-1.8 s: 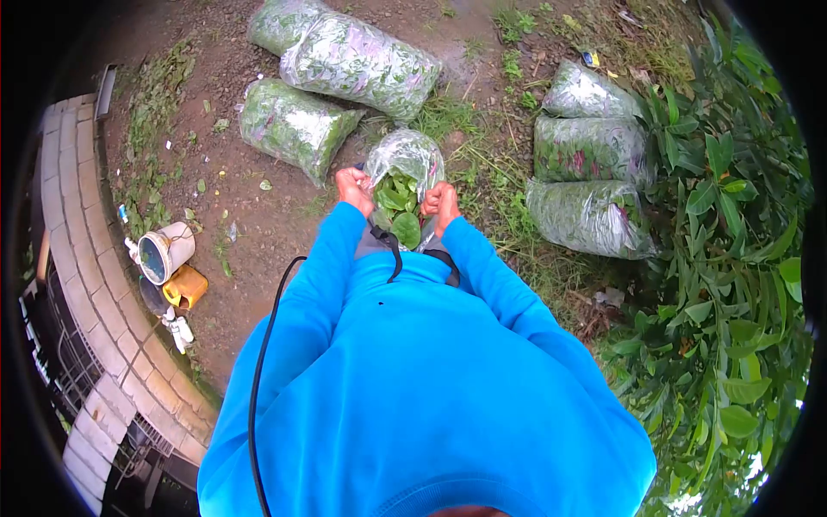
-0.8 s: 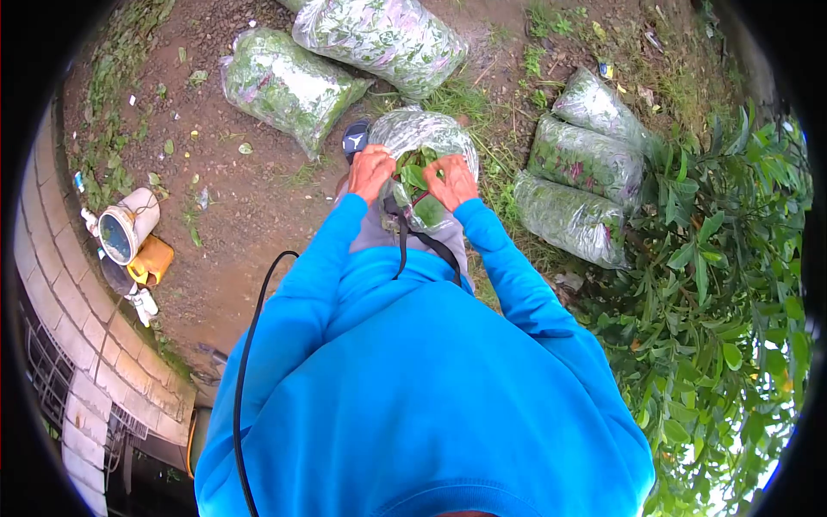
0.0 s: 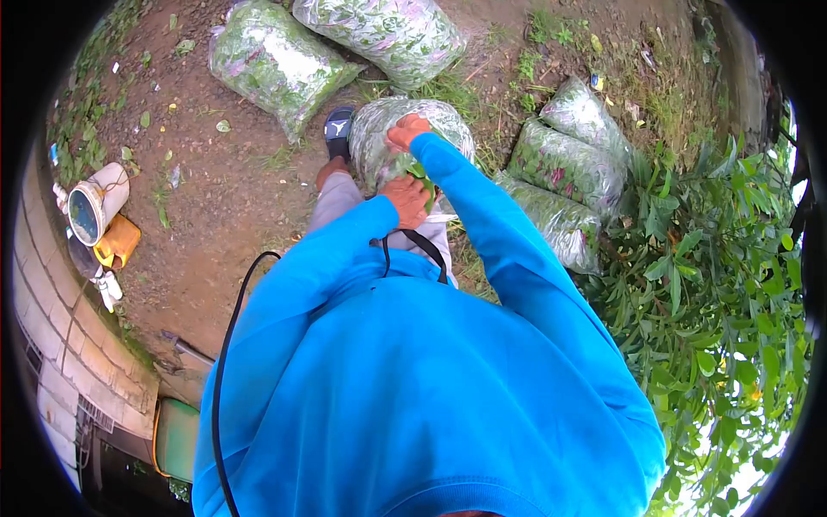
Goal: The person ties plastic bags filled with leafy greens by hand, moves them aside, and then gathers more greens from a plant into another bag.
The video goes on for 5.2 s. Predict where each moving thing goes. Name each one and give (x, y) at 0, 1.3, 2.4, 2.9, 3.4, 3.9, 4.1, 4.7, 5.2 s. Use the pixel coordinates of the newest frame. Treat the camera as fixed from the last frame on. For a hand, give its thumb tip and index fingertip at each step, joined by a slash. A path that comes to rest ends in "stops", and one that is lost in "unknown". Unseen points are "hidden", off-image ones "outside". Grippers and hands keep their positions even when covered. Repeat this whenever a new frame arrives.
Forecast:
clear plastic bag of leafy greens: (407, 149) (434, 152) (431, 167) (439, 157) (436, 159) (440, 155) (442, 154) (428, 153) (400, 141)
left hand: (416, 206)/(425, 191) (428, 202)/(431, 185) (402, 194)/(397, 200) (422, 181)/(420, 186) (435, 135)/(434, 158) (433, 116)/(437, 144) (436, 115)/(438, 144) (445, 125)/(421, 133) (400, 190)/(398, 185)
right hand: (387, 133)/(391, 135) (371, 165)/(388, 152) (401, 219)/(410, 200) (409, 197)/(422, 185) (414, 189)/(419, 185) (429, 177)/(433, 171) (430, 172)/(434, 168) (415, 176)/(416, 174) (401, 166)/(404, 171)

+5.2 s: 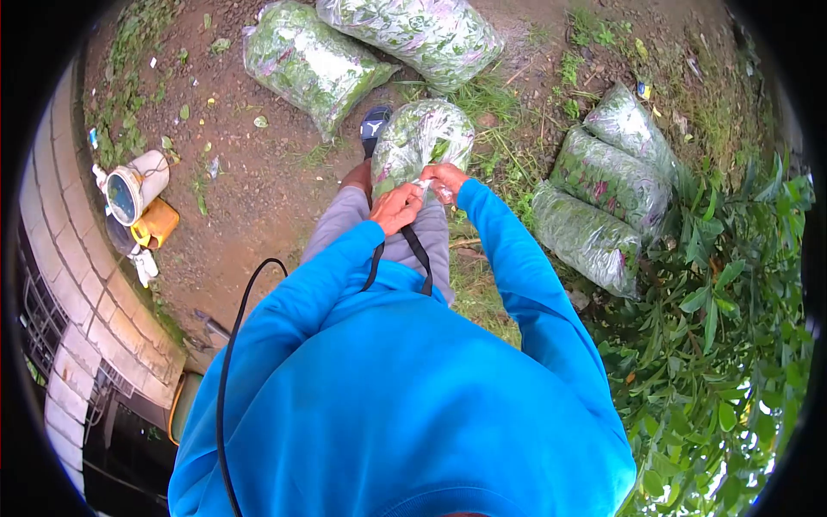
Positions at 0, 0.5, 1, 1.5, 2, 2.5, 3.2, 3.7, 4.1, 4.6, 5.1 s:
clear plastic bag of leafy greens: (421, 145) (421, 143) (428, 144) (428, 154) (432, 149) (429, 145) (450, 141) (452, 142) (443, 143) stops
left hand: (418, 196)/(418, 191) (423, 183)/(419, 181) (415, 167)/(421, 172) (422, 197)/(421, 196) (419, 200)/(421, 192) (404, 188)/(400, 186) (481, 133)/(466, 142) (473, 169)/(450, 162) (423, 177)/(429, 163) (421, 167)/(418, 162) (422, 180)/(416, 177)
right hand: (422, 171)/(426, 176) (428, 157)/(439, 168) (433, 161)/(434, 172) (443, 177)/(439, 182) (471, 158)/(471, 172) (478, 154)/(474, 167) (434, 173)/(438, 167) (408, 164)/(419, 154) (437, 170)/(432, 170) (435, 166)/(430, 162) (446, 170)/(446, 168)

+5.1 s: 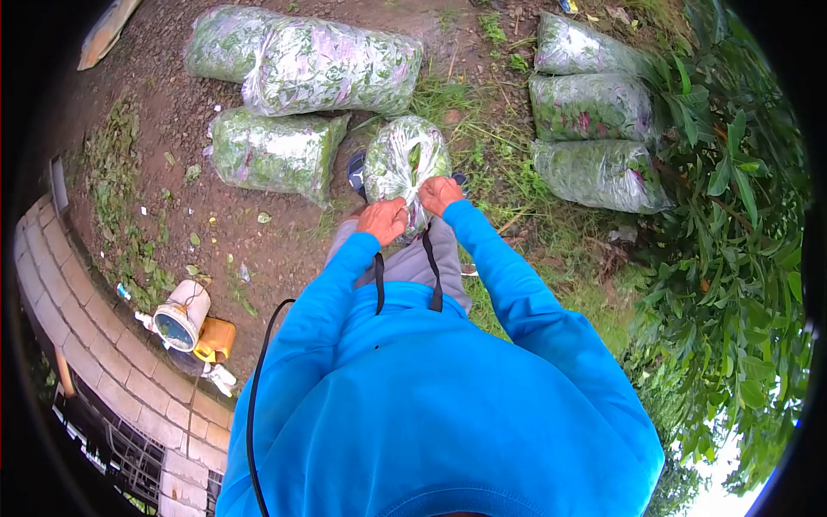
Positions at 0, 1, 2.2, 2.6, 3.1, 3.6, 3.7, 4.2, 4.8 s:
clear plastic bag of leafy greens: (407, 168) (408, 165) (408, 165) (408, 164) (409, 164) (411, 166) (408, 165) (423, 162) (363, 169)
left hand: (404, 207)/(400, 207) (409, 170)/(409, 179) (403, 193)/(397, 188) (404, 194)/(400, 191) (407, 192)/(400, 192) (408, 207)/(400, 207) (406, 208)/(399, 208) (340, 212)/(342, 220) (354, 331)/(360, 336)
right hand: (423, 187)/(423, 185) (416, 182)/(416, 172) (409, 183)/(407, 185) (410, 183)/(415, 179) (407, 174)/(414, 177) (410, 163)/(411, 166) (409, 163)/(410, 165) (476, 168)/(471, 172) (390, 209)/(383, 198)

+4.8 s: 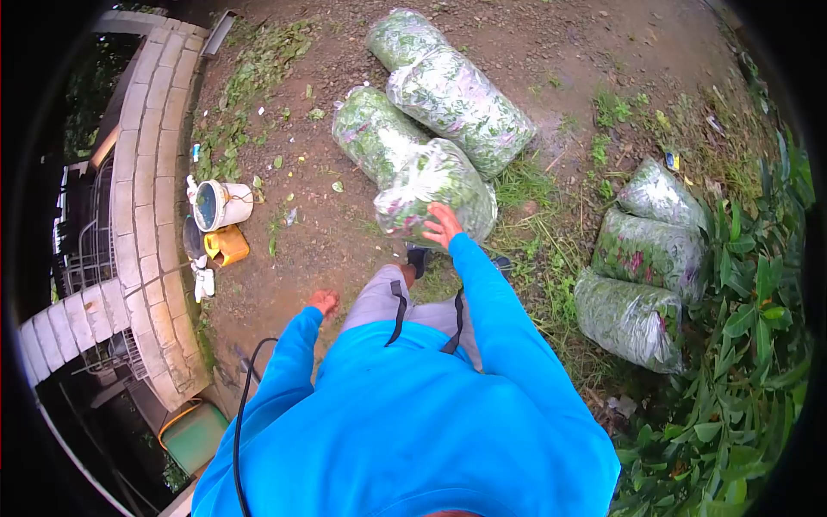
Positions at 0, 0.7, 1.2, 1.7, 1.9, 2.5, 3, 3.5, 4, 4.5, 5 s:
clear plastic bag of leafy greens: (435, 194) (408, 223) stops
clear plastic bag of red-stemmed greens: (629, 321) (629, 321) (629, 321) (629, 321) (629, 321) (629, 321) (629, 321) (629, 321) (626, 335) (623, 330) (597, 336)
left hand: (336, 290)/(337, 298) (371, 201)/(371, 211) (401, 193)/(400, 202) (458, 231)/(453, 239) (488, 242)/(483, 250) (466, 256)/(462, 264) (448, 279)/(447, 287) (554, 314)/(547, 318) (671, 367)/(677, 354) (636, 390)/(634, 382) (603, 400)/(601, 393)
right hand: (432, 205)/(433, 202) (526, 385)/(522, 383) (437, 387)/(438, 382) (579, 358)/(573, 353) (566, 362)/(559, 358) (518, 406)/(512, 403) (540, 422)/(533, 423) (588, 414)/(584, 409) (590, 428)/(588, 422) (661, 380)/(662, 377) (651, 369)/(652, 373)

